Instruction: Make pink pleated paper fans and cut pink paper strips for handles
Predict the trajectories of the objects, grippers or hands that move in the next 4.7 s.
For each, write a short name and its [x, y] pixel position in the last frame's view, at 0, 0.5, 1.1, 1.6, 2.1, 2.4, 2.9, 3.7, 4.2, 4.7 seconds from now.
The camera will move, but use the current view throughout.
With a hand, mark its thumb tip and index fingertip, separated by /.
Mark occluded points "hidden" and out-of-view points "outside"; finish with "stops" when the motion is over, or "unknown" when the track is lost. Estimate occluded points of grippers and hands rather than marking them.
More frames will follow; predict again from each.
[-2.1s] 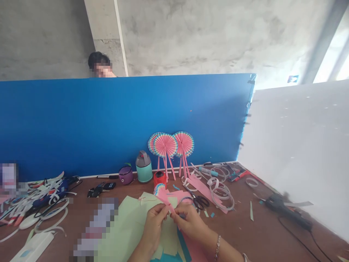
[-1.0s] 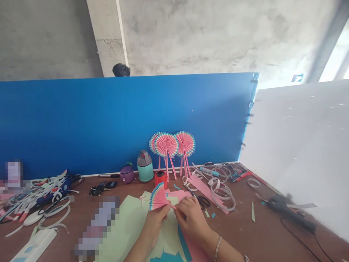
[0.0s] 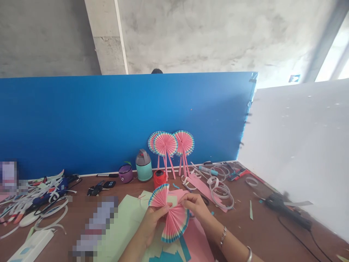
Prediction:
pink pleated paper fan with blue edge: [168, 209] [166, 211] [164, 206] [164, 207] [168, 210] [170, 211] [170, 212] [161, 206] stops
left hand: [172, 205]/[175, 203] [172, 206]/[174, 206] [169, 202]/[169, 200] [169, 203]/[170, 199] [174, 207]/[176, 201] [176, 208]/[177, 202] [178, 211]/[178, 204] [167, 203]/[165, 198] stops
right hand: [185, 202]/[183, 206] [183, 213]/[177, 190] [184, 204]/[182, 208] [182, 210]/[179, 204] [181, 211]/[178, 206] [179, 210]/[176, 210] [180, 212]/[179, 216] [183, 207]/[179, 198] [184, 203]/[178, 201] [183, 201]/[177, 198]

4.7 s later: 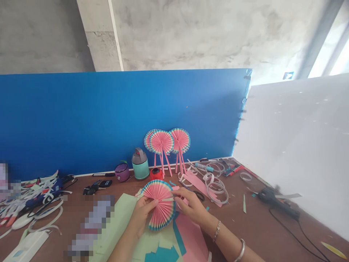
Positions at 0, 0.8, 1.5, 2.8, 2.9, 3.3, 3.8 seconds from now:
left hand: [162, 199]/[162, 195] [163, 199]/[162, 196] [163, 198]/[164, 196] [170, 200]/[168, 192] [170, 201]/[169, 193] [169, 201]/[172, 200] [169, 201]/[172, 201]
right hand: [179, 198]/[173, 195] [180, 198]/[175, 200] [180, 197]/[176, 198] [174, 209]/[172, 199] [174, 210]/[172, 204] [178, 207]/[174, 207] [176, 204]/[172, 207]

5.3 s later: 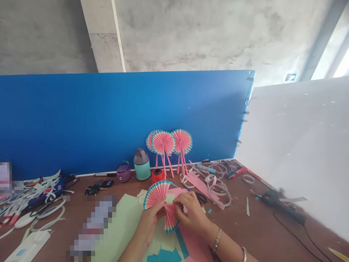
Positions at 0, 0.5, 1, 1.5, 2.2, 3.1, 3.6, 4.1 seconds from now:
pink pleated paper fan with blue edge: [164, 204] [156, 205] [159, 211] [161, 214] stops
thin white tape roll: hidden [184, 204] [183, 204] [180, 199] [179, 204] [183, 203] [183, 202] [193, 184]
left hand: [168, 201]/[170, 200] [161, 199]/[160, 194] [162, 204]/[155, 195] [161, 198]/[164, 194] [163, 197]/[163, 201] [161, 197]/[162, 202] [160, 202]/[162, 205] [158, 195]/[159, 198]
right hand: [182, 206]/[177, 207] [193, 197]/[187, 196] [189, 213]/[190, 213] [184, 209]/[183, 209] [178, 207]/[180, 214] [180, 201]/[180, 210] [178, 199]/[185, 212] [193, 189]/[190, 188]

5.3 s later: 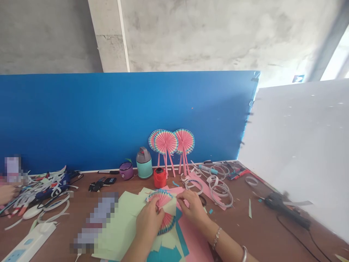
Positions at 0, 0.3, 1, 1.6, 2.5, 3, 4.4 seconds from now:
pink pleated paper fan with blue edge: [162, 210] [162, 209] [165, 209] [167, 211] [167, 211] [166, 211] [181, 218]
short strip of white tape: [171, 200] [169, 202] [169, 207] [170, 208] [171, 208] [170, 208] [180, 185]
left hand: [163, 209]/[163, 202] [162, 211]/[163, 205] [163, 212]/[169, 205] [168, 211]/[170, 207] [167, 210]/[170, 210] [163, 211]/[167, 207] [175, 205]/[172, 190]
right hand: [182, 199]/[180, 202] [182, 198]/[182, 203] [180, 206]/[180, 211] [180, 206]/[180, 210] [180, 207]/[180, 210] [182, 207]/[180, 211] [186, 196]/[184, 184]

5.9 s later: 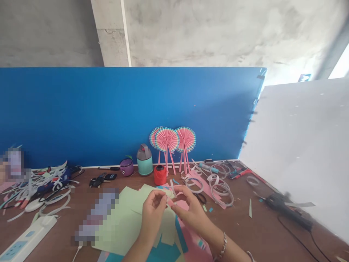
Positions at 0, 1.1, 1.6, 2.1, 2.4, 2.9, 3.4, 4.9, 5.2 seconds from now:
pink pleated paper fan with blue edge: [182, 209] [180, 213] [181, 214] [181, 214] [179, 211] [176, 205] [175, 199] [178, 215] [175, 217]
short strip of white tape: [172, 191] [170, 200] [171, 201] [171, 201] [169, 199] [167, 193] [163, 190] [165, 190] [166, 192]
left hand: [170, 195]/[169, 197] [170, 196]/[170, 199] [173, 198]/[173, 201] [172, 197]/[168, 194] [168, 195]/[163, 190] [164, 193]/[158, 188] [159, 189]/[153, 185] [167, 190]/[164, 185] [166, 191]/[163, 186]
right hand: [175, 204]/[175, 193] [175, 200]/[179, 210] [175, 200]/[182, 210] [175, 201]/[182, 210] [176, 205]/[175, 207] [179, 206]/[182, 196] [178, 198]/[180, 200] [175, 209]/[169, 207] [173, 212]/[169, 215]

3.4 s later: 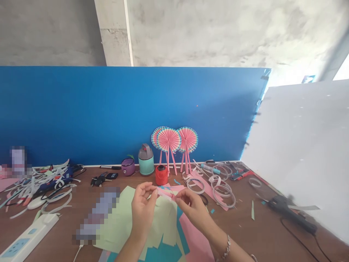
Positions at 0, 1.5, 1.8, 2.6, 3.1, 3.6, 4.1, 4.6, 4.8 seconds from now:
pink pleated paper fan with blue edge: [177, 199] [179, 216] [177, 218] [169, 208] [172, 211] [174, 210] stops
short strip of white tape: [165, 190] [166, 191] [167, 193] [160, 197] stops
left hand: [160, 189]/[154, 185] [169, 190]/[165, 185] [167, 191]/[164, 186] [173, 196]/[176, 202] [180, 206]/[179, 214] [175, 209]/[177, 218] stops
right hand: [179, 198]/[182, 201] [176, 210]/[170, 207] [174, 213]/[170, 215] [177, 202]/[178, 209] [182, 200]/[179, 204] [179, 203]/[177, 208] [180, 204]/[177, 209] stops

